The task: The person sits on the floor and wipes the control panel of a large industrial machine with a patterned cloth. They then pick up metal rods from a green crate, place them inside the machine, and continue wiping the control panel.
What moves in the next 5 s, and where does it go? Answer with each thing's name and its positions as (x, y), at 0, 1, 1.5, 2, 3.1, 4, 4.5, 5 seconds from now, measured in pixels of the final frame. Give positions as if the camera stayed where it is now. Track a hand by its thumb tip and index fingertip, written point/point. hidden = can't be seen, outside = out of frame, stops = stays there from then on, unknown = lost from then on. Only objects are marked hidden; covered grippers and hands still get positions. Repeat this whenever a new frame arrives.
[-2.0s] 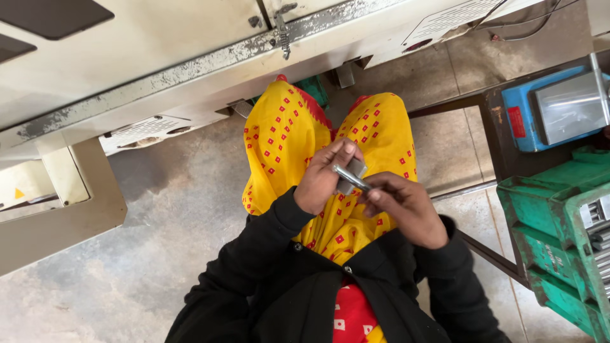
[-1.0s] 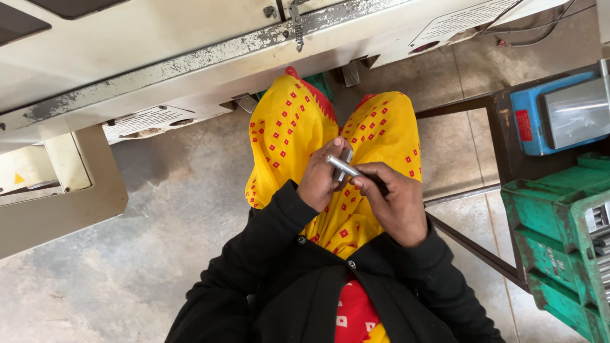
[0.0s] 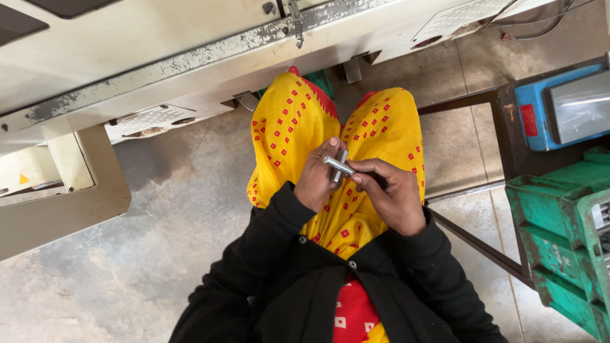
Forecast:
square metal gauge with keyhole slot: (338, 167) (341, 167) (372, 175) (365, 170) (416, 197) (510, 262) (492, 233) (600, 259)
shiny steel rods: (342, 168) outside (405, 188) (398, 197) (468, 211) (601, 303) (569, 271) outside
left hand: (331, 139)/(344, 156) (363, 145)/(369, 160) (385, 150)/(392, 169) (368, 146)/(373, 158) (496, 180)/(472, 196) outside/(609, 286) (600, 239)/(564, 244) outside
right hand: (355, 176)/(350, 164) outside (407, 205)/(414, 193) (370, 196)/(388, 202) (452, 223)/(452, 211) (587, 303)/(595, 290) (558, 264)/(574, 281) outside

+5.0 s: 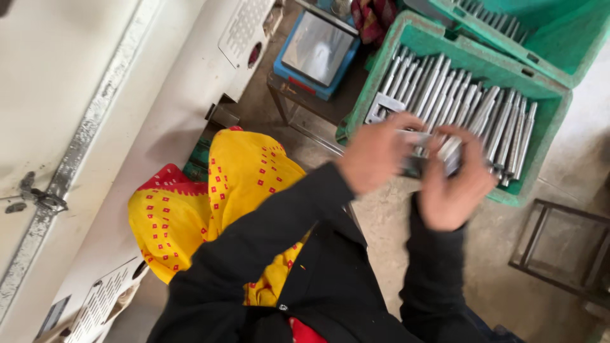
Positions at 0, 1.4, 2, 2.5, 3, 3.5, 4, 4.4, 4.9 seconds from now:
square metal gauge with keyhole slot: (416, 141) (435, 129) stops
H-shaped metal snap gauge: (385, 108) (241, 185) (208, 223) (179, 236) (179, 234) (180, 233) (178, 236) (187, 236) (183, 237)
shiny steel rods: (448, 153) (230, 193) (142, 249) (127, 259) (105, 261) (107, 275) (149, 243) (139, 244) (118, 262)
left hand: (408, 146)/(413, 133) (200, 185)/(219, 176) (133, 245)/(149, 232) (80, 269)/(105, 252) (103, 254)/(118, 241) (100, 260)/(118, 249) (92, 264)/(123, 252) (107, 260)/(133, 250) (103, 254)/(122, 249)
right hand: (438, 146)/(442, 138) (241, 209)/(233, 196) (141, 260)/(146, 247) (132, 268)/(135, 262) (108, 279)/(118, 268) (110, 279)/(111, 267) (132, 260)/(148, 250) (142, 260)/(149, 251) (128, 272)/(124, 258)

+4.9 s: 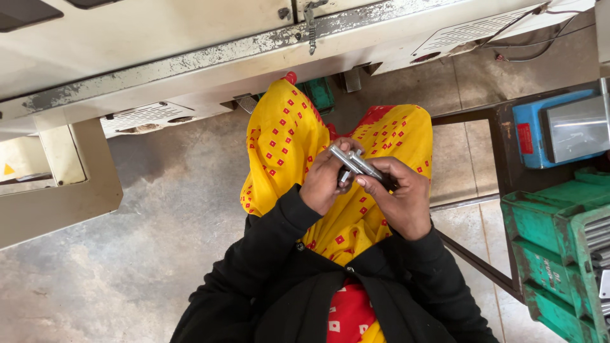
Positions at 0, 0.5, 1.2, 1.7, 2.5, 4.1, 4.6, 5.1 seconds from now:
H-shaped metal snap gauge: (347, 171) (354, 172) (361, 175) (334, 169) (400, 162) hidden hidden (319, 130)
shiny steel rods: (358, 165) (365, 167) (376, 174) (456, 199) outside hidden hidden hidden
left hand: (343, 144)/(359, 154) (352, 149)/(366, 160) (359, 148)/(372, 161) (353, 148)/(361, 154) (447, 142)/(446, 155) unknown
right hand: (360, 180)/(365, 166) (364, 183)/(366, 177) (367, 183)/(373, 179) (435, 208)/(426, 213) outside outside outside outside

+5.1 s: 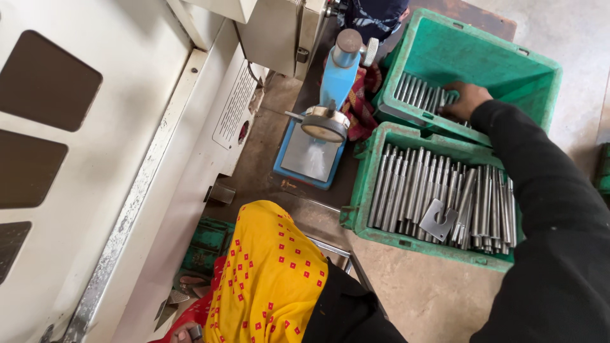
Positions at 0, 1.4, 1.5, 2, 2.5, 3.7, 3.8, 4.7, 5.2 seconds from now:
H-shaped metal snap gauge: (194, 333) (391, 231) (390, 235) (393, 231) hidden hidden hidden hidden hidden
maroon patterned cloth: (362, 100) (362, 100) (362, 100) (366, 108) hidden outside (94, 341) outside outside
left hand: (186, 319)/(198, 319) outside outside outside outside outside outside outside outside
right hand: (436, 111)/(446, 86) (383, 251)/(389, 238) (378, 239)/(387, 226) (349, 160)/(364, 155) unknown

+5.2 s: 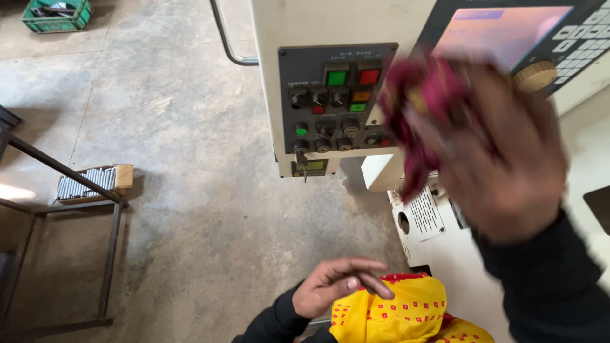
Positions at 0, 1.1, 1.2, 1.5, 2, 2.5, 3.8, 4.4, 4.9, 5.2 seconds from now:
maroon patterned cloth: (424, 105) (418, 69) (390, 58) (453, 73) (564, 76) (279, 220) outside (481, 237) (450, 224) (417, 232)
left hand: (355, 280)/(377, 262) (362, 290)/(378, 288) (348, 269)/(363, 267) (188, 108)/(200, 91) (189, 18)/(215, 29) (232, 194)/(220, 187) outside (445, 298)/(449, 251) (421, 275)/(426, 238) (405, 276)/(410, 235)
right hand: (418, 139)/(411, 120) (429, 48)/(423, 15) (417, 53)/(411, 26) (483, 55)/(471, 27) (595, 104)/outside (448, 273)/(438, 251) (547, 284)/(534, 258) (559, 35)/(552, 41) (514, 30)/(504, 16) (418, 21)/(417, 2)

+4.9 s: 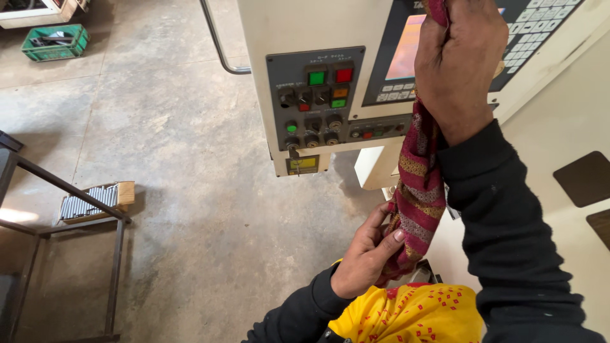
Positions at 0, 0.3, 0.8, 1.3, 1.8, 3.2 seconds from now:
maroon patterned cloth: (417, 181) (390, 187) (406, 191) (365, 197) (402, 201) (446, 198)
left hand: (401, 230)/(405, 203) (388, 233)/(391, 201) (398, 238)/(402, 207) (369, 237)/(371, 202) (394, 239)/(398, 206) (429, 242)/(434, 215)
right hand: (444, 23)/(434, 13) (371, 20)/(367, 6) (391, 18)/(395, 18) (312, 17)/(314, 22) (384, 14)/(387, 22) (466, 17)/(469, 11)

